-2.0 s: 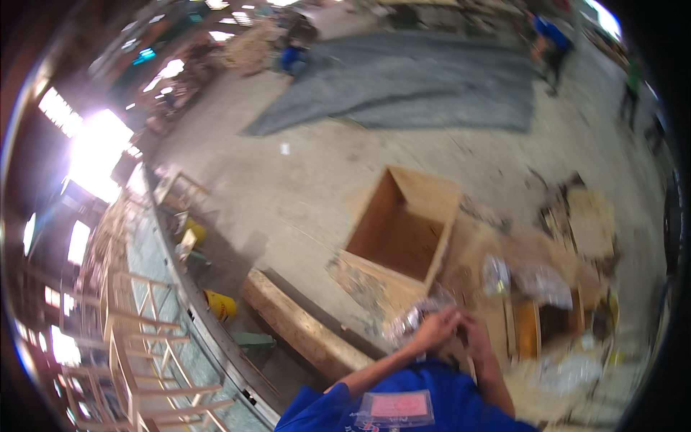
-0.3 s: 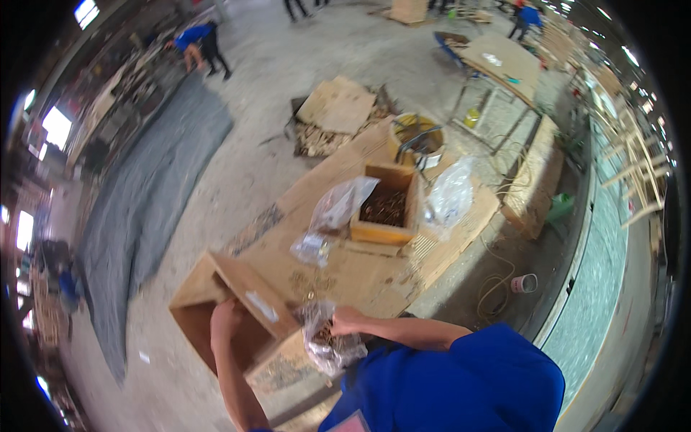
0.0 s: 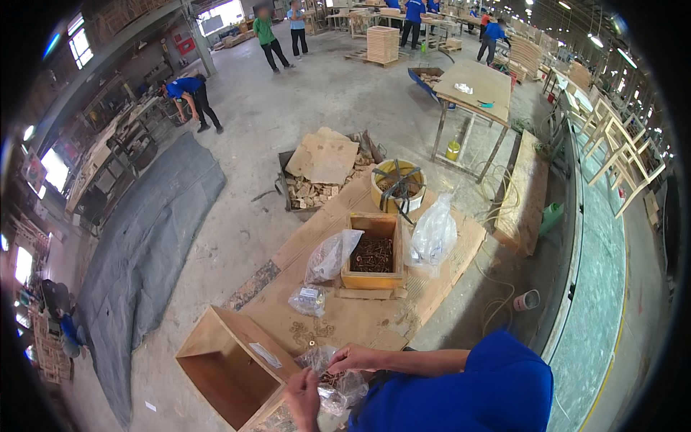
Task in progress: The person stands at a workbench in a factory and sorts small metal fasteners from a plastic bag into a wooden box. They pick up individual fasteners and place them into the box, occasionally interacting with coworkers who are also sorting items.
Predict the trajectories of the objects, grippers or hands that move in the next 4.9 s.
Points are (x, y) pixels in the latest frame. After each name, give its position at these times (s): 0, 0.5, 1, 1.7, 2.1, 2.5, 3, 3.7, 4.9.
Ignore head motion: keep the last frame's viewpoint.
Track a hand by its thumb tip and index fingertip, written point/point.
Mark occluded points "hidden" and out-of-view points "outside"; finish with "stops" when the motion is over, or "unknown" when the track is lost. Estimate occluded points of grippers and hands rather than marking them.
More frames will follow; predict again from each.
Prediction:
brass-colored bolt: (323, 373) (313, 363) (342, 346) (335, 339) (322, 332) (318, 342) (311, 355) (288, 367) hidden
left hand: (310, 375)/(310, 375) (316, 363)/(317, 358) (344, 349)/(342, 347) (332, 341)/(331, 336) (323, 336)/(315, 327) (316, 344)/(315, 337) (308, 357)/(302, 353) (289, 367)/(284, 362) (329, 370)/(328, 371)
right hand: (332, 370)/(331, 371) (345, 343)/(340, 346) (346, 333)/(339, 336) (333, 331)/(326, 332) (327, 326)/(321, 327) (320, 340)/(315, 341) (319, 350)/(317, 357) (315, 347)/(313, 353) (339, 339)/(335, 340)

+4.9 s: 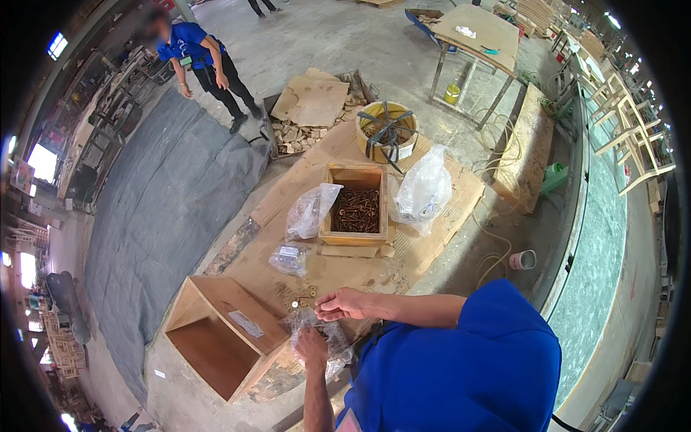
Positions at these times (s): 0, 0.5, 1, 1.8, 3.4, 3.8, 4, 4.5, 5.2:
brass-colored bolt: hidden (308, 333) (313, 326) (309, 317) (218, 328) hidden hidden hidden hidden
brass-colored bolt: hidden hidden hidden hidden hidden hidden hidden (312, 333) (314, 308)
left hand: (315, 334)/(313, 334) (306, 331)/(306, 332) (312, 325)/(312, 324) (306, 316)/(306, 309) (232, 316)/(226, 307) (252, 333)/(250, 330) (325, 335)/(322, 336) (311, 329)/(313, 333) (318, 310)/(314, 307)
right hand: (320, 305)/(316, 306) (326, 311)/(324, 313) (321, 314)/(319, 314) (314, 317)/(312, 318) (324, 304)/(316, 301) (334, 295)/(327, 294) (328, 302)/(321, 301) (324, 299)/(318, 302) (310, 296)/(300, 300)

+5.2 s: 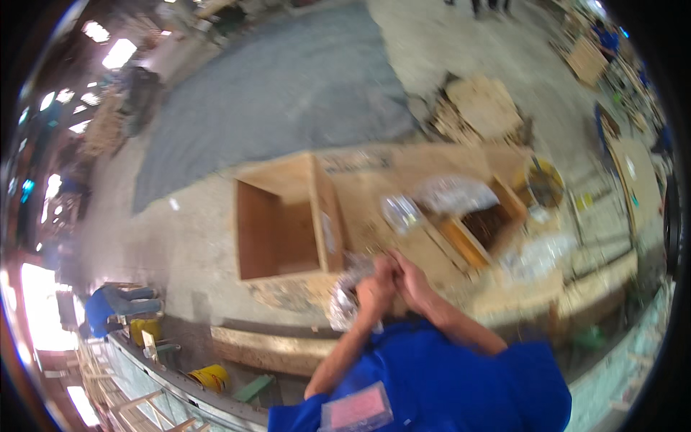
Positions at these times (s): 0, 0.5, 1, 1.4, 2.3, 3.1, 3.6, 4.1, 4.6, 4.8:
brass-colored bolt: (391, 267) (377, 248) (377, 259) (381, 258) (302, 228) hidden hidden hidden hidden hidden
handful of brass washers: hidden hidden hidden hidden hidden (374, 248) (357, 233) (386, 237) (395, 267) (392, 271)
brass-colored bolt: hidden hidden hidden hidden hidden hidden hidden (357, 286) (387, 262) (385, 266)
left hand: (392, 271)/(390, 266) (371, 242)/(367, 231) (368, 250)/(369, 239) (371, 263)/(366, 252) (307, 224)/(307, 219) (370, 292)/(367, 292) (361, 294)/(359, 290) (358, 286)/(362, 280) (387, 263)/(388, 258) (387, 265)/(388, 258)
right hand: (400, 256)/(385, 251) (384, 252)/(376, 246) (384, 267)/(378, 261) (380, 259)/(378, 252) (402, 283)/(407, 272) (380, 246)/(378, 239) (364, 237)/(359, 233) (386, 235)/(384, 234) (397, 263)/(390, 263) (398, 264)/(391, 267)

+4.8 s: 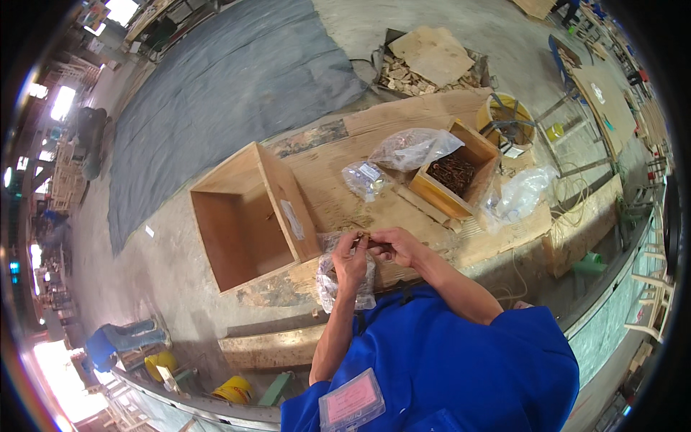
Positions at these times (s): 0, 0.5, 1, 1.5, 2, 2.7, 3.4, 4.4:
handful of brass washers: (371, 242) (372, 249) (369, 247) (348, 261) (348, 267) (383, 246) (412, 237) (383, 256)
brass-colored bolt: (363, 239) (367, 248) (284, 242) (270, 214) hidden hidden hidden hidden
brass-colored bolt: hidden hidden hidden hidden (342, 271) (370, 252) (406, 239) (373, 257)
left hand: (364, 237)/(363, 230) (366, 253)/(368, 241) (291, 250)/(291, 227) (273, 221)/(271, 211) (336, 273)/(337, 263) (370, 257)/(366, 256) (414, 246)/(407, 246) (360, 262)/(360, 256)
right hand: (375, 234)/(370, 238) (373, 238)/(369, 244) (368, 245)/(369, 251) (345, 267)/(353, 262) (352, 272)/(349, 271) (382, 249)/(375, 249) (414, 228)/(408, 231) (391, 250)/(382, 249)

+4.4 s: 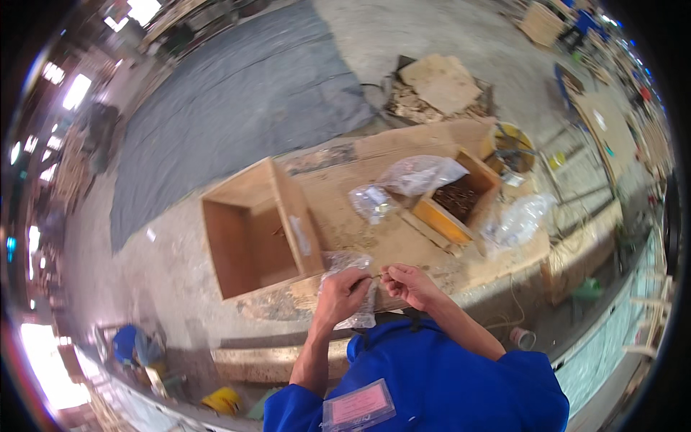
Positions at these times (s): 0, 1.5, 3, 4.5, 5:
handful of brass washers: (384, 276) (377, 278) (364, 287) (376, 280) (372, 276)
left hand: (363, 281)/(362, 276) (351, 284)/(349, 288) (348, 292)/(351, 283) (355, 286)/(349, 290) (369, 289)/(366, 289)
right hand: (393, 270)/(384, 270) (386, 270)/(379, 271) (369, 284)/(359, 285) (381, 277)/(376, 274) (374, 274)/(368, 274)

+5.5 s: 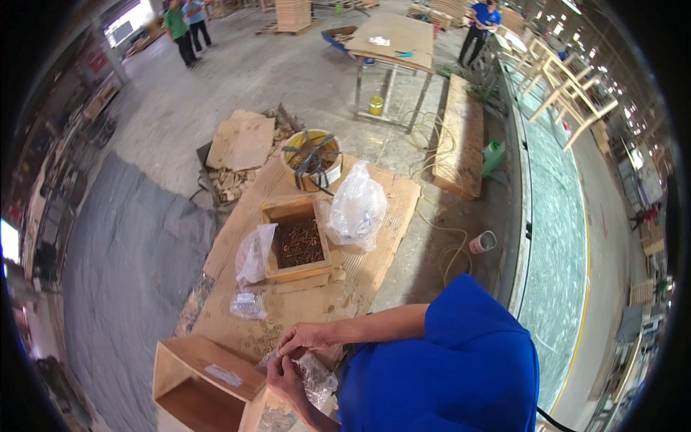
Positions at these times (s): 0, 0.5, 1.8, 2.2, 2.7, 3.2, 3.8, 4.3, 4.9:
handful of brass washers: (283, 349) (286, 356) (299, 335) (301, 342) (300, 351) hidden hidden hidden hidden
brass-colored bolt: hidden hidden hidden (300, 368) (300, 366) (286, 351) (283, 352) (279, 364) hidden
left hand: (284, 357)/(287, 355) (272, 362)/(276, 365) (311, 365)/(308, 367) (310, 374)/(309, 373) (298, 368)/(298, 367) (289, 354)/(269, 352) (278, 357)/(271, 345) (269, 367)/(274, 355) (232, 400)/(234, 399)
right hand: (281, 351)/(279, 351) (286, 369)/(289, 370) (301, 331)/(298, 334) (301, 333)/(297, 337) (295, 347)/(294, 350) (286, 345)/(285, 349) (287, 349)/(286, 350) (286, 366)/(287, 363) (287, 339)/(282, 333)

